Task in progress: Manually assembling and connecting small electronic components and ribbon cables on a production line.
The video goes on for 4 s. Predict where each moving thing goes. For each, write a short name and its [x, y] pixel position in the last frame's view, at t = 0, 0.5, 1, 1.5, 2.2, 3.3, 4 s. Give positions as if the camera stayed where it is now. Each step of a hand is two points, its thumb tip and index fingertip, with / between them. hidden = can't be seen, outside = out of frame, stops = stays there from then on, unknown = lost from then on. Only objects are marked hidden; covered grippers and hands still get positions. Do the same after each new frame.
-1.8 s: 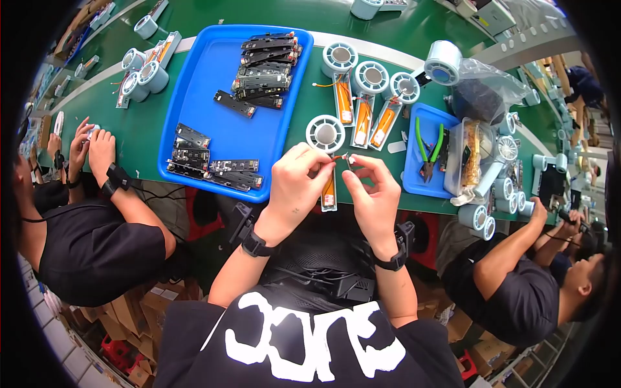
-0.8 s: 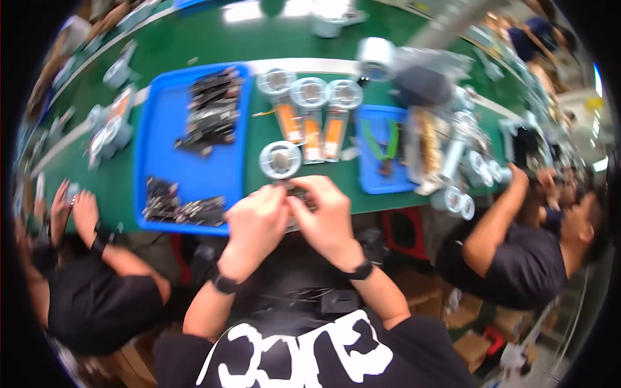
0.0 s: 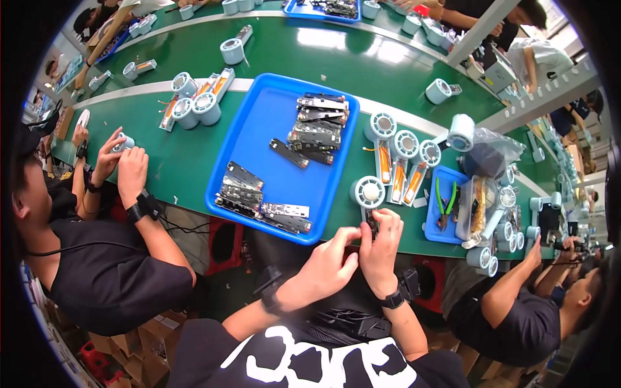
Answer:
light blue handheld fan: [369, 201] [355, 200] [344, 36] [361, 49] [369, 65] stops
narrow black circuit board: [372, 223] [359, 218] [362, 51] [365, 60] [371, 79] stops
left hand: [342, 253]/[350, 235] [87, 286]/[66, 291] [87, 312]/[68, 310] [203, 341]/[186, 333] [348, 382]/outside [245, 201]/[251, 189] [237, 200]/[239, 189]
right hand: [364, 224]/[375, 211] [354, 222]/[367, 207] [350, 62]/[367, 53] [361, 67]/[376, 59] [406, 196]/[410, 170] [378, 172]/[390, 157] [370, 175]/[381, 158]

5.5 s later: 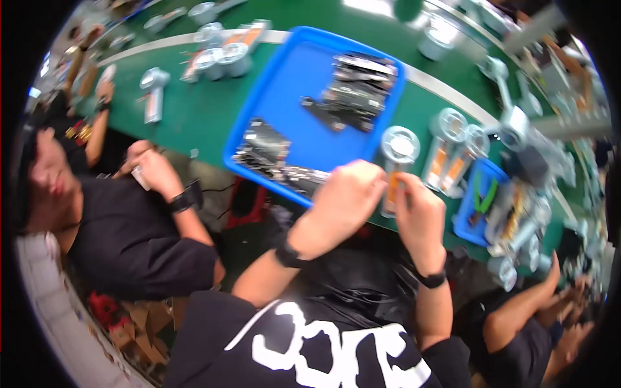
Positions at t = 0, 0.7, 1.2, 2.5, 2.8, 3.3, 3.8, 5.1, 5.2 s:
narrow black circuit board: hidden hidden [367, 198] [379, 193] [375, 192] hidden hidden [417, 204] [418, 205]
left hand: [380, 183]/[380, 175] [396, 201]/[397, 189] [371, 195]/[373, 172] [382, 202]/[381, 179] [381, 200]/[381, 178] [379, 199]/[387, 184] [389, 199]/[395, 181] [384, 205]/[390, 199] [384, 205]/[390, 198]
right hand: [400, 189]/[400, 178] [403, 194]/[401, 183] [389, 191]/[389, 183] [390, 191]/[393, 184] [388, 191]/[390, 183] [392, 196]/[392, 188] [399, 194]/[401, 188] [415, 208]/[415, 186] [414, 209]/[414, 186]

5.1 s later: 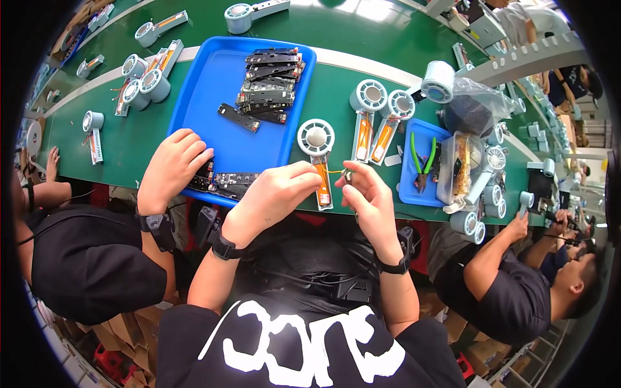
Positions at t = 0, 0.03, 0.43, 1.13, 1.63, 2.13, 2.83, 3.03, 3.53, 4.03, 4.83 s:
narrow black circuit board: [348, 180] [349, 180] [342, 188] [336, 184] [336, 184] [339, 182] [344, 178] [346, 170] [350, 146] [359, 159] [353, 183]
left hand: [314, 189]/[318, 182] [314, 189]/[318, 181] [320, 183]/[320, 177] [323, 179]/[322, 174] [324, 181]/[322, 176] [327, 183]/[323, 179] [334, 183]/[338, 173] [317, 181]/[314, 169] [341, 165]/[340, 156] [340, 181]/[342, 175] [340, 180]/[335, 176]
right hand: [347, 185]/[343, 163] [346, 186]/[342, 163] [344, 186]/[341, 164] [335, 194]/[337, 171] [335, 194]/[335, 175] [340, 195]/[337, 176] [344, 189]/[341, 172] [337, 168]/[333, 150] [351, 148]/[346, 133] [361, 166]/[359, 148] [350, 194]/[356, 175]

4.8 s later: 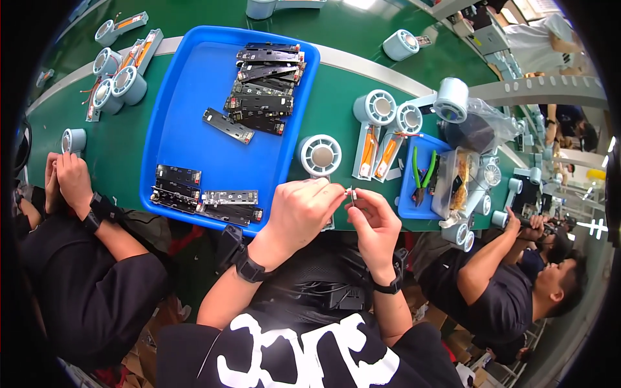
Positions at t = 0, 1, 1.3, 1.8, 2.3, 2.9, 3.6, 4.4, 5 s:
light blue handheld fan: [270, 6] [270, 6] [270, 6] [270, 6] outside [346, 99] stops
narrow black circuit board: [352, 198] [351, 200] [350, 198] [343, 232] [337, 238] [340, 238] [347, 204] [332, 187] [359, 188]
left hand: [341, 197]/[336, 193] [333, 202]/[339, 194] [332, 201]/[337, 194] [326, 205]/[330, 200] [331, 207]/[330, 204] [333, 212]/[334, 210] [313, 202]/[315, 187] [311, 188]/[312, 182] [328, 191]/[325, 186]
right hand: [350, 209]/[356, 189] [352, 212]/[351, 195] [350, 211]/[349, 195] [367, 34]/[355, 6] [321, 4]/outside [321, 81]/[352, 67] [335, 212]/[344, 185] [333, 199]/[333, 185] [350, 198]/[351, 183]

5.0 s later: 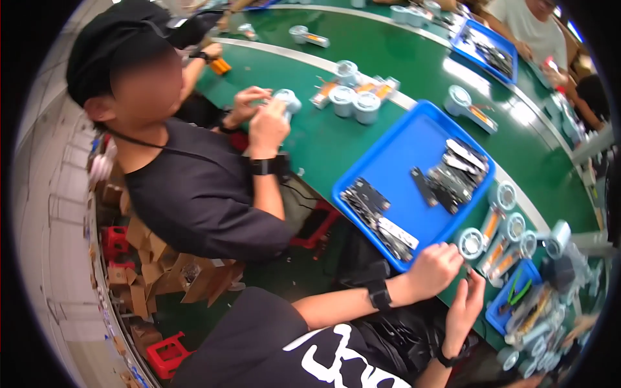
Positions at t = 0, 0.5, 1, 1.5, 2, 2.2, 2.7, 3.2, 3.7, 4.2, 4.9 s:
light blue handheld fan: [469, 246] [464, 249] [454, 227] [452, 226] [457, 243] [455, 240] [472, 220] [481, 90] [515, 130] stops
light blue handheld fan: [466, 105] [466, 105] [466, 105] [466, 105] [466, 105] [466, 105] [466, 105] [466, 105] [510, 145] [511, 127] [457, 255]
narrow black circuit board: [470, 275] [450, 278] [450, 272] [450, 265] [450, 259] [450, 254] [473, 246] [485, 100] [521, 152] stops
left hand: [451, 265]/[451, 260] [434, 270]/[445, 258] [423, 239]/[433, 221] [414, 247]/[428, 231] [430, 274]/[443, 252] [425, 284]/[441, 265] [371, 262]/[382, 258] [299, 233]/[304, 230] [321, 234]/[327, 234] [334, 231]/[340, 230] [374, 203]/[379, 196]
right hand: [461, 278]/[466, 269] [447, 278]/[460, 266] [433, 245]/[451, 241] [436, 249]/[443, 248] [447, 259]/[460, 253] [446, 256]/[459, 252] [460, 235]/[473, 231] [476, 101]/[495, 101] [520, 169]/[520, 138] [529, 153]/[538, 132] [454, 232]/[475, 237]

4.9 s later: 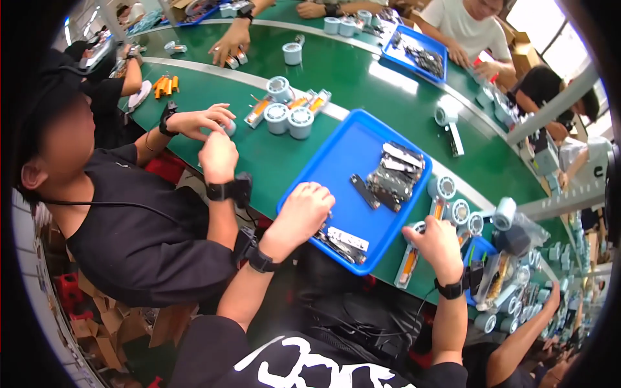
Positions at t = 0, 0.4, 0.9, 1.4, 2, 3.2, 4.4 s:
narrow black circuit board: hidden [353, 261] [374, 259] [377, 270] [384, 265] [385, 259] [387, 259]
left hand: [321, 211]/[325, 204] [352, 266]/[356, 257] [384, 264]/[384, 252] [393, 278]/[387, 263] [399, 270]/[392, 258] [385, 253]/[388, 247] [388, 259]/[388, 251]
right hand: [404, 225]/[425, 226] [412, 261]/[419, 260] [408, 265]/[409, 253] [405, 269]/[402, 257] [410, 265]/[409, 252] [397, 258]/[400, 250] [398, 268]/[403, 258]

